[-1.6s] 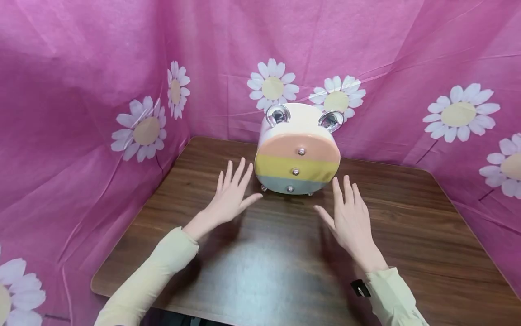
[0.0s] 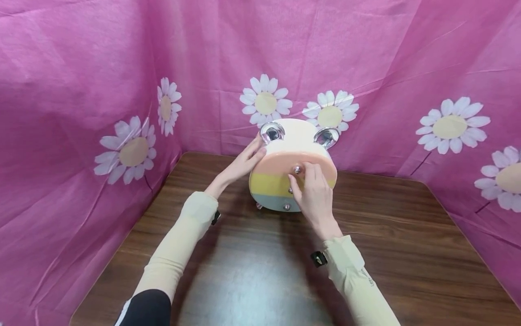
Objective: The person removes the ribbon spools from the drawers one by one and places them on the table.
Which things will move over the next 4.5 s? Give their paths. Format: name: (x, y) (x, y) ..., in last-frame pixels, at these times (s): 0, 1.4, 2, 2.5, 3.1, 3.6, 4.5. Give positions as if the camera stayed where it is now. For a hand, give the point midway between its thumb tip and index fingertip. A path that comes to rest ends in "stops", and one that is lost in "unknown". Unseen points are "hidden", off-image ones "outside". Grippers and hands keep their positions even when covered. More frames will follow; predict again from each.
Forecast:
peach drawer with silver knob: (295, 166) (294, 168) (297, 171) (297, 176) (299, 182) stops
right hand: (302, 170) (305, 173) (306, 180) (309, 188) (310, 198) (309, 203) (307, 206)

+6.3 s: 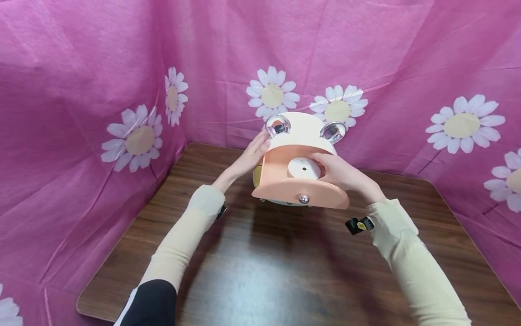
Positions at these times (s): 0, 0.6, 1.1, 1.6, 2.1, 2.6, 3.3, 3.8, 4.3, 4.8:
white ribbon spool: hidden hidden (307, 169) (314, 168) (328, 168) (356, 177) (377, 199) (374, 211) (375, 218) (370, 226)

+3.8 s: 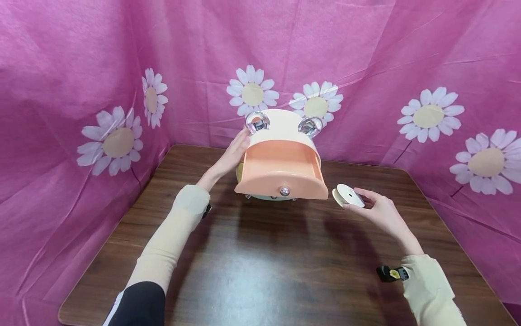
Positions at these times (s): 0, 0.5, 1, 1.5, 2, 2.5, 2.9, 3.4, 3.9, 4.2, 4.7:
white ribbon spool: (348, 197) (349, 204) (345, 213) (344, 215) (343, 217) (342, 219) stops
right hand: (358, 199) (357, 206) (354, 214) (352, 217) (352, 219) (351, 222) (351, 223) (350, 202) (310, 199) (296, 199) (289, 193)

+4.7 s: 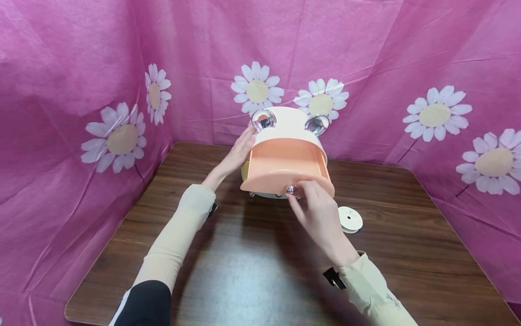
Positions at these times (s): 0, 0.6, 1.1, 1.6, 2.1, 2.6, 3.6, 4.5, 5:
peach drawer with silver knob: (288, 172) (288, 166) (289, 161) (287, 157) (287, 155) stops
right hand: (297, 192) (298, 181) (298, 171) (297, 164) (296, 159) (296, 158) (291, 176) stops

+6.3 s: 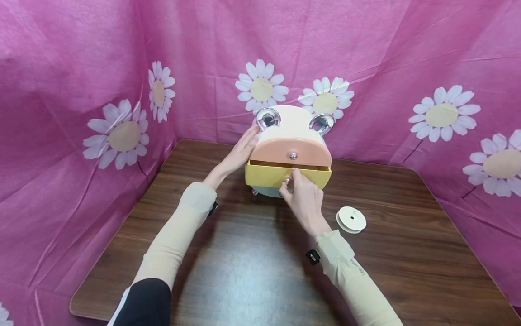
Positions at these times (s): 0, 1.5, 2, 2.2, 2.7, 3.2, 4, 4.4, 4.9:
yellow drawer with silver knob: (288, 176) (289, 177) (289, 178) (289, 178) (288, 181) (289, 184) stops
right hand: (295, 182) (295, 187) (295, 190) (295, 191) (295, 194) (295, 199) (296, 202) (296, 201) (295, 170)

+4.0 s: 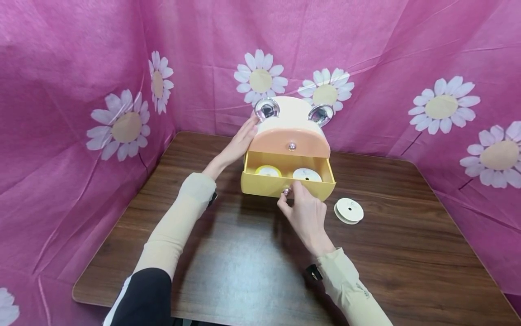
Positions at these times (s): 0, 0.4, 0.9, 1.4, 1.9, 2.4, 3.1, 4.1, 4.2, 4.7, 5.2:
yellow ribbon spool: (268, 172) (268, 172) (268, 172) (268, 172) (268, 172) (266, 169) (264, 164) (271, 160) (272, 159) (281, 162) (318, 163)
right hand: (294, 194) (295, 192) (294, 162) (283, 170) (276, 175) unknown

